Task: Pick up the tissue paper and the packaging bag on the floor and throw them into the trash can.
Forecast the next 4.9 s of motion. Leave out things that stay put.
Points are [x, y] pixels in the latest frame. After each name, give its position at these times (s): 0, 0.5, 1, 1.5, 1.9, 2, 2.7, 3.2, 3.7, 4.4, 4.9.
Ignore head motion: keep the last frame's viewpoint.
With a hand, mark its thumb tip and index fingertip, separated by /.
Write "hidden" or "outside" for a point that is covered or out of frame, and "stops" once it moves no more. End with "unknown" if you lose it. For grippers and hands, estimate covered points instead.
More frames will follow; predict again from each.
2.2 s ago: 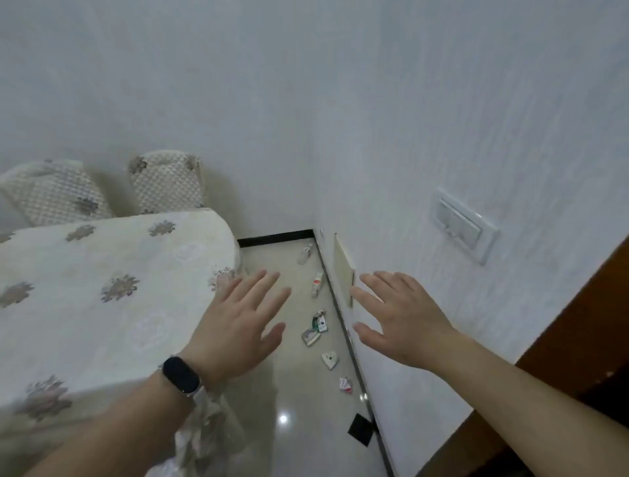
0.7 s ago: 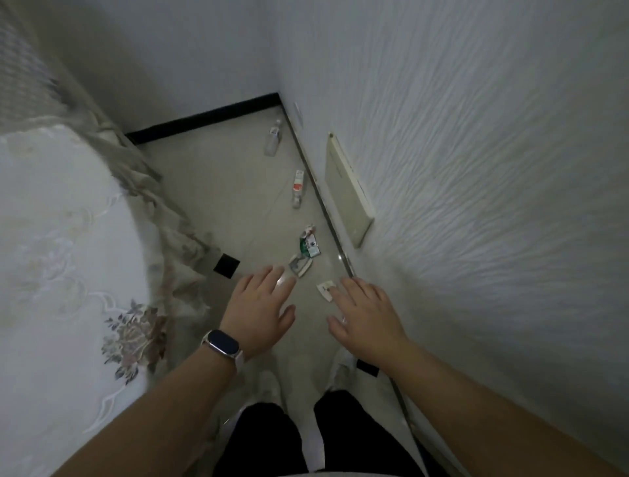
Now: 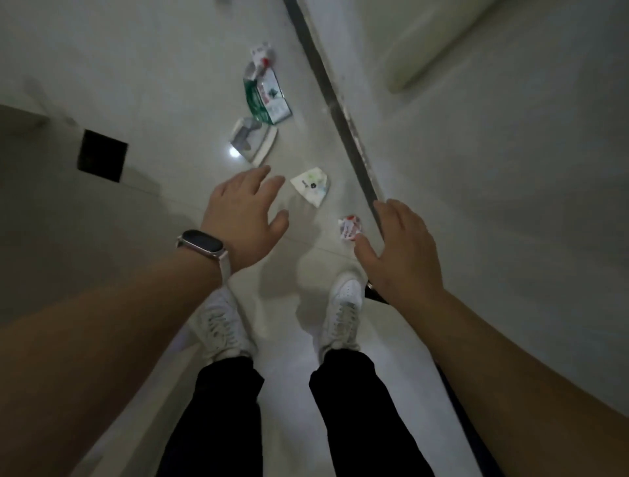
white tissue with green and blue print: [312, 185] [312, 185] [316, 190] [301, 191] [285, 186] [273, 175] hidden hidden hidden hidden hidden
left hand: [284, 212]/[277, 178] [312, 188]/[298, 168] [317, 194]/[305, 171] [308, 195]/[296, 191] [293, 186]/[284, 183] [284, 174]/[273, 169] unknown
right hand: [360, 233]/[377, 202] [343, 233]/[360, 216] [339, 223]/[349, 221] [336, 216]/[344, 226] [338, 204]/[350, 214] [339, 203]/[350, 211] unknown

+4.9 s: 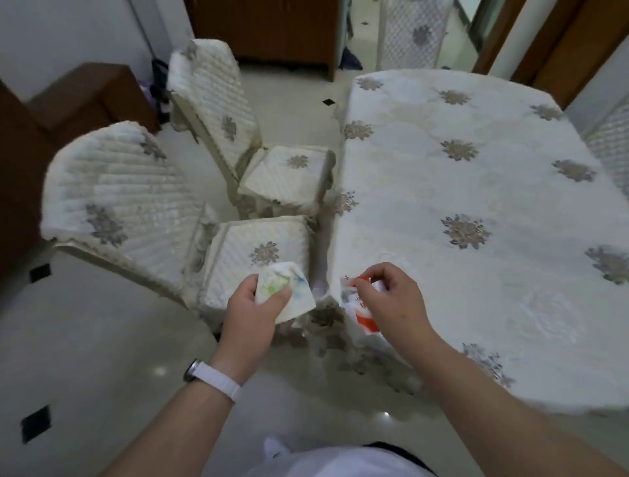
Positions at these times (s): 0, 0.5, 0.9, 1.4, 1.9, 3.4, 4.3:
white tissue with green and blue print: [286, 290] [88, 308] [1, 274] outside outside outside [30, 16]
red and white packaging bag: [362, 304] [169, 289] [82, 245] outside outside outside [54, 28]
left hand: [288, 286]/[286, 282] [89, 307]/[85, 300] [1, 271]/outside outside outside outside [32, 16]/[31, 13]
right hand: [353, 278]/[361, 284] [156, 270]/[162, 271] [68, 232]/[72, 231] outside outside outside [59, 21]/[57, 20]

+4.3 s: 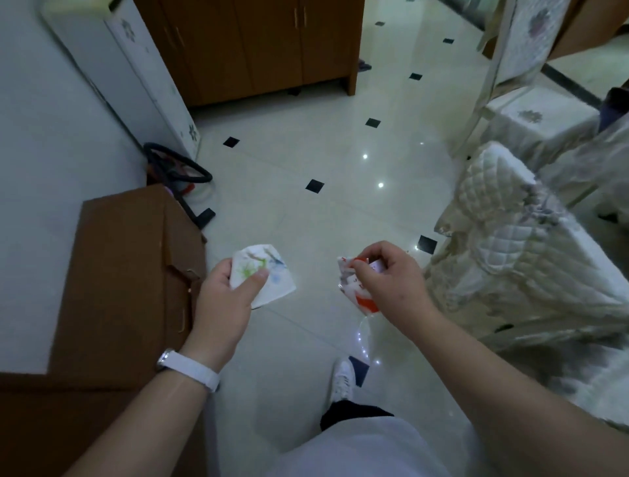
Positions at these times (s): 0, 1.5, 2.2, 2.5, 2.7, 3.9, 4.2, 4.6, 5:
white tissue with green and blue print: [262, 273] [314, 46] outside outside outside outside outside outside outside
red and white packaging bag: [359, 284] [366, 64] [426, 11] outside outside outside outside outside outside
left hand: [263, 269]/[262, 264] [315, 45]/[315, 43] outside outside outside outside outside outside outside
right hand: [352, 260]/[358, 264] [367, 47]/[368, 48] outside outside outside outside outside outside outside

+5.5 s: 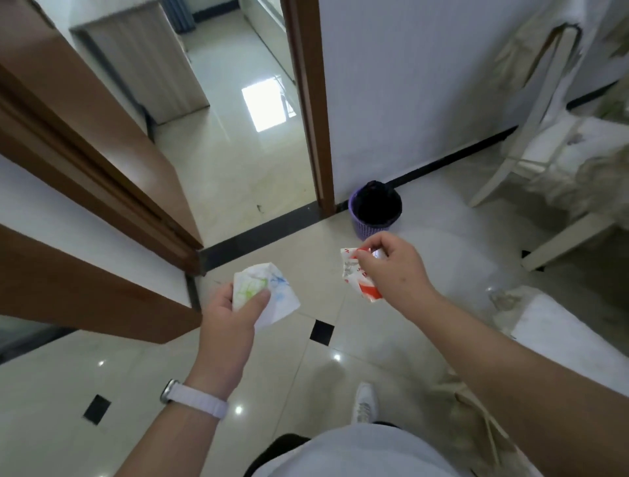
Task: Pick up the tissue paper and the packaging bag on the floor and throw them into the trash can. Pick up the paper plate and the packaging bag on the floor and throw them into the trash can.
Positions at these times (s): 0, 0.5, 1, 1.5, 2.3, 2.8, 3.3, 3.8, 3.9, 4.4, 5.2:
white tissue with green and blue print: [266, 293] [265, 149] [274, 86] [353, 57] [385, 132] [382, 174] [380, 175] [380, 175] [380, 175] hidden hidden
red and white packaging bag: [361, 272] [340, 169] [325, 115] [383, 85] [394, 145] [385, 188] [384, 180] [384, 180] [384, 180] hidden hidden
left hand: [266, 290]/[267, 282] [287, 178]/[288, 174] [297, 122]/[299, 122] [351, 97]/[353, 96] [380, 156]/[379, 157] [379, 190]/[378, 189] [369, 202]/[369, 200] [372, 170]/[376, 170] [375, 159]/[380, 162] [384, 124]/[394, 127] [398, 200]/[423, 208]
right hand: [357, 250]/[361, 250] [362, 173]/[363, 176] [351, 137]/[352, 137] [391, 114]/[392, 113] [395, 168]/[397, 170] [387, 202]/[388, 206] [382, 206]/[384, 211] [390, 179]/[395, 185] [393, 170]/[400, 176] [398, 130]/[410, 143] [387, 231]/[413, 255]

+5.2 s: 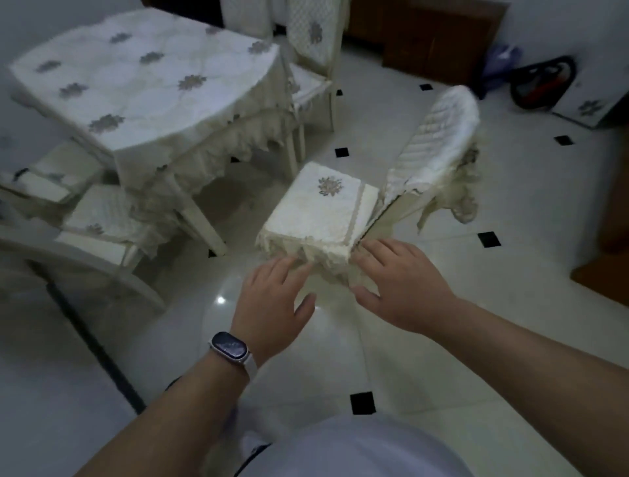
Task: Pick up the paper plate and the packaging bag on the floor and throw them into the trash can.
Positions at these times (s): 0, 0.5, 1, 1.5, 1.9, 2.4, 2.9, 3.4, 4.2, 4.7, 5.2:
left hand: [310, 296]/[305, 272] [464, 227]/[459, 206] [511, 139]/[511, 128] [549, 113]/[547, 105] [610, 66]/[604, 57] [560, 40]/[553, 34] outside outside outside outside outside
right hand: [358, 288]/[362, 263] [517, 238]/[522, 218] [558, 154]/[568, 147] [599, 121]/[604, 119] outside [604, 35]/[599, 36] outside outside outside outside outside

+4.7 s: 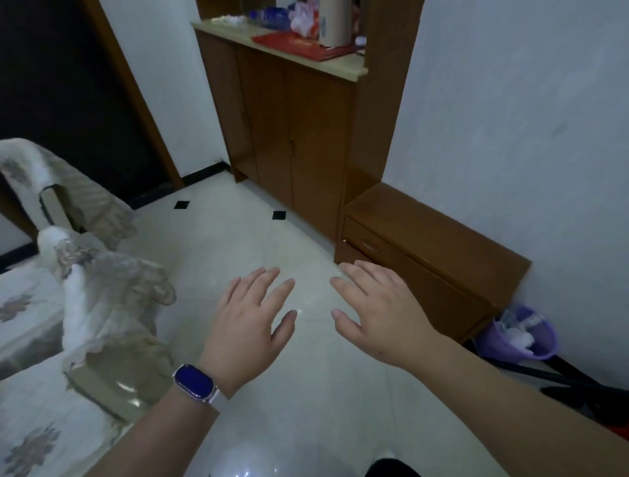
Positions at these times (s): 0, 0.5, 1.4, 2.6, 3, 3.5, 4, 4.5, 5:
left hand: [290, 313]/[286, 287] [282, 201]/[275, 187] [174, 148]/[168, 141] [89, 94]/[79, 92] [62, 97]/[54, 95] [7, 93]/outside outside outside outside
right hand: [338, 310]/[338, 283] [317, 187]/[312, 179] [196, 130]/[194, 127] [109, 81]/[106, 82] [74, 81]/[72, 83] [21, 79]/[18, 81] outside outside outside

